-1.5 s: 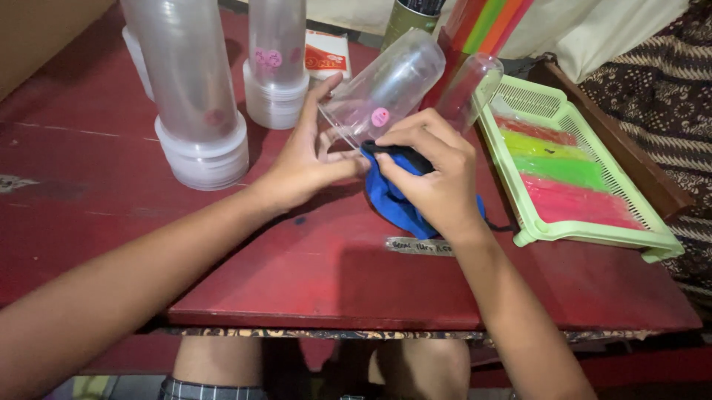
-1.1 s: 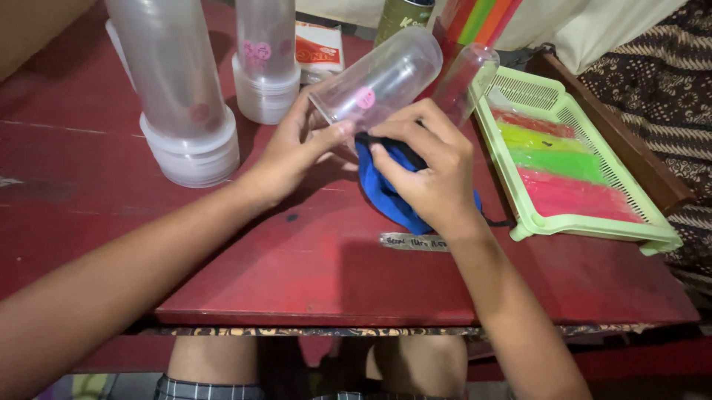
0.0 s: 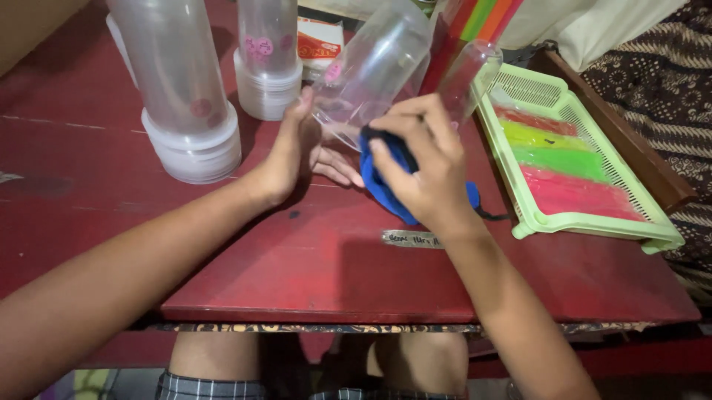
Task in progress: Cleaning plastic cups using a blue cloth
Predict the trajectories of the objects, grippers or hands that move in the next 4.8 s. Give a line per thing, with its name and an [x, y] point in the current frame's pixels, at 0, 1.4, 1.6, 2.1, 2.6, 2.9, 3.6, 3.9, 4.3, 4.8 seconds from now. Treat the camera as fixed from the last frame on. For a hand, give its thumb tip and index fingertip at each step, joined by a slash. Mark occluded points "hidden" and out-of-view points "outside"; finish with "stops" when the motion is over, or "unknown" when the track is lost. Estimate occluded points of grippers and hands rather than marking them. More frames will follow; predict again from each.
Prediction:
clear plastic cup: [373, 69] [378, 93] [383, 58] [424, 9] [397, 64] [401, 83] [398, 101] [398, 100] [397, 111] [388, 141]
blue and grey cloth: [389, 178] [406, 166] [394, 179] [417, 161] [416, 166] [412, 169] [402, 186] [401, 179] [417, 170] [409, 178]
left hand: [311, 98]/[360, 121] [310, 93]/[361, 150] [304, 66]/[370, 124] outside/[415, 52] [317, 81]/[389, 116] [356, 101]/[360, 107] [380, 160]/[362, 92] [384, 159]/[364, 83] [381, 167]/[369, 85] [379, 187]/[386, 111]
right hand: [372, 136]/[373, 123] [413, 117]/[418, 107] [392, 128]/[391, 119] [441, 109]/[448, 103] [432, 108]/[432, 102] [426, 108]/[425, 98] [368, 155]/[360, 146] [376, 141]/[374, 130] [429, 109]/[436, 98] [392, 135]/[395, 124]

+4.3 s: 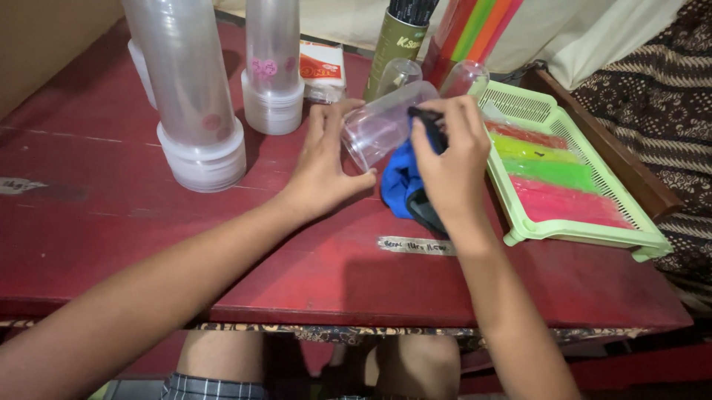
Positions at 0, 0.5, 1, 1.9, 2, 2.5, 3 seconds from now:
clear plastic cup: [389, 123] [382, 151] [387, 145] [396, 133] [396, 120] [382, 133] [369, 128]
blue and grey cloth: [408, 178] [401, 185] [407, 194] [404, 187] [404, 187] [381, 190] [399, 182]
left hand: [376, 175]/[363, 100] [374, 195]/[380, 124] [365, 177]/[370, 134] [373, 159]/[373, 118] [364, 155]/[362, 113] [369, 161]/[366, 120] [368, 166]/[347, 117]
right hand: [418, 121]/[423, 111] [385, 145]/[387, 135] [345, 160]/[340, 145] [80, 276]/[127, 269] [230, 179]/[241, 185] [365, 142]/[378, 127] [413, 121]/[420, 116]

